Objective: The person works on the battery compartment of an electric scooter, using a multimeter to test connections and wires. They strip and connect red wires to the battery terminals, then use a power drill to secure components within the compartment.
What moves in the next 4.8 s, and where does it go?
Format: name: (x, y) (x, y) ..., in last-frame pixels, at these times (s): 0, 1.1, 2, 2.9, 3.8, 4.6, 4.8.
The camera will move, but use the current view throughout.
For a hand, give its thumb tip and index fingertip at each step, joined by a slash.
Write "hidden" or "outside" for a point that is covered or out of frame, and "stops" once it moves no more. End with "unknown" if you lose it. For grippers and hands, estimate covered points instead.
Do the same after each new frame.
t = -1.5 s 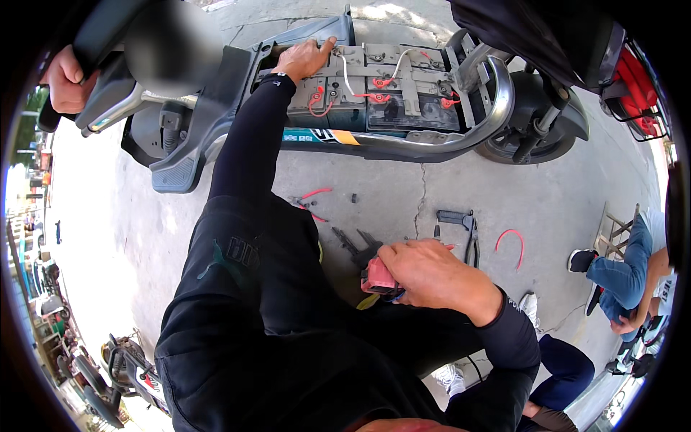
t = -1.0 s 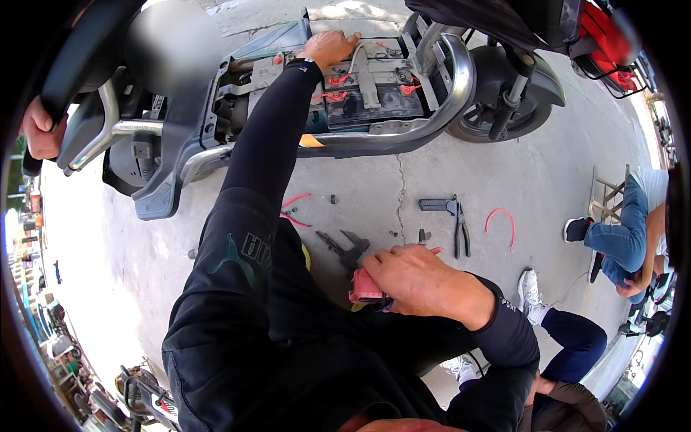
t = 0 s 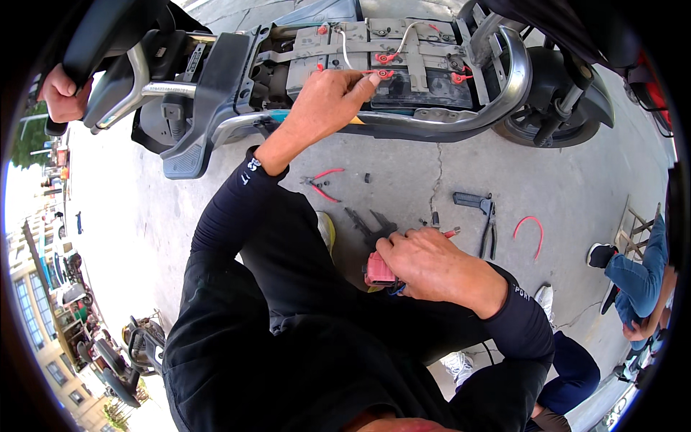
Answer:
red multimeter with leads: (382, 271) (439, 227) (467, 302) stops
open cardboard box: hidden hidden hidden hidden outside (353, 428) (371, 397)
left hand: (376, 81)/(361, 89) (365, 97)/(366, 82) (377, 96)/(350, 94) (361, 131)/(358, 119) (379, 107)/(377, 88) (385, 105)/(380, 85) (370, 100)/(363, 81)
right hand: (408, 280)/(395, 252) (455, 244)/(458, 214) (463, 303)/(471, 301) (474, 329)/(470, 328) (284, 422)/outside (376, 404)/(373, 416) (360, 359)/(369, 386)

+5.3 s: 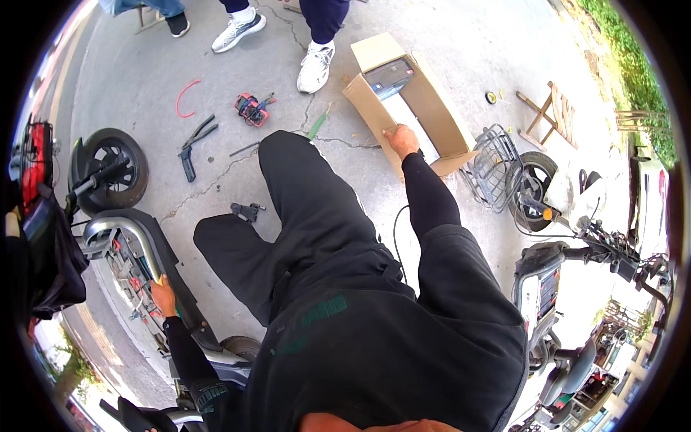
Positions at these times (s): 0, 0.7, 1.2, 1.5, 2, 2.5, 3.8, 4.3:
open cardboard box: (408, 110) (393, 150) (391, 149) (389, 148) (388, 145) stops
left hand: (163, 274)/(155, 281) (159, 275)/(154, 283) (160, 272)/(152, 283) (163, 273)/(157, 284) (161, 276)/(155, 286) (161, 282)/(154, 288) (164, 289)/(160, 290) (163, 288)/(156, 290)
right hand: (380, 131)/(397, 128) (352, 172)/(361, 176) (348, 168)/(361, 173) (351, 170)/(365, 177) (352, 173)/(364, 178) (350, 173)/(362, 177) (353, 171)/(368, 172) (377, 132)/(388, 106)

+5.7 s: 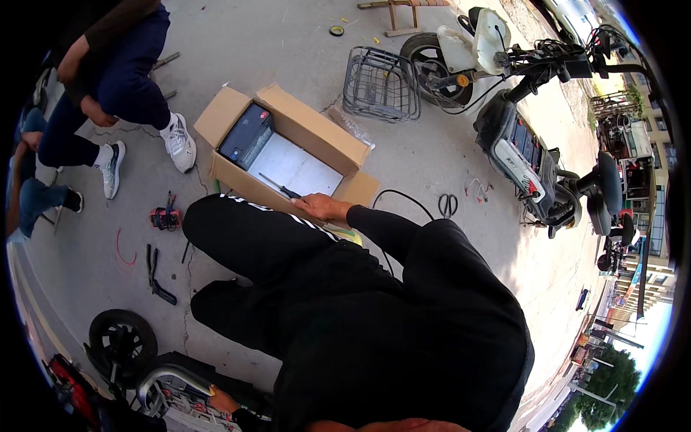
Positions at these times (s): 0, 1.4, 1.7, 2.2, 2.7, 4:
open cardboard box: (286, 154) (246, 200) (234, 267) stops
teal cordless drill: hidden hidden (345, 357) (345, 357) (345, 356) (196, 409)
left hand: (211, 384)/(216, 395) (213, 377)/(216, 385) (269, 346)/(258, 352) (387, 292)/(402, 284) (361, 302)/(353, 310) (245, 368)/(235, 372)
right hand: (290, 202)/(298, 208) (292, 135)/(295, 125) (252, 128)/(256, 115) (256, 128)/(262, 116) (176, 170)/(196, 159) (199, 352)/(192, 341)

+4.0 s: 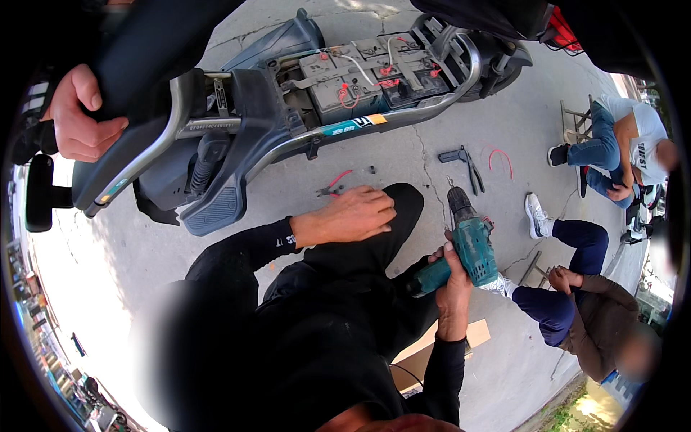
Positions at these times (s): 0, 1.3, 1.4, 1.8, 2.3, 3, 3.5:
teal cordless drill: (469, 246) (334, 24) (326, 23) (295, 36) (294, 38) (282, 38) (282, 37)
left hand: (383, 231)/(390, 214) (283, 79)/(289, 59) (283, 78)/(288, 58) (281, 77)/(278, 60) (279, 82)/(276, 64) (288, 71)/(269, 51) (286, 57)/(266, 41)
right hand: (447, 244)/(450, 234) (333, 49)/(338, 52) (328, 49)/(333, 51) (300, 57)/(308, 58) (301, 59)/(307, 61) (302, 58)/(307, 54) (305, 58)/(310, 56)

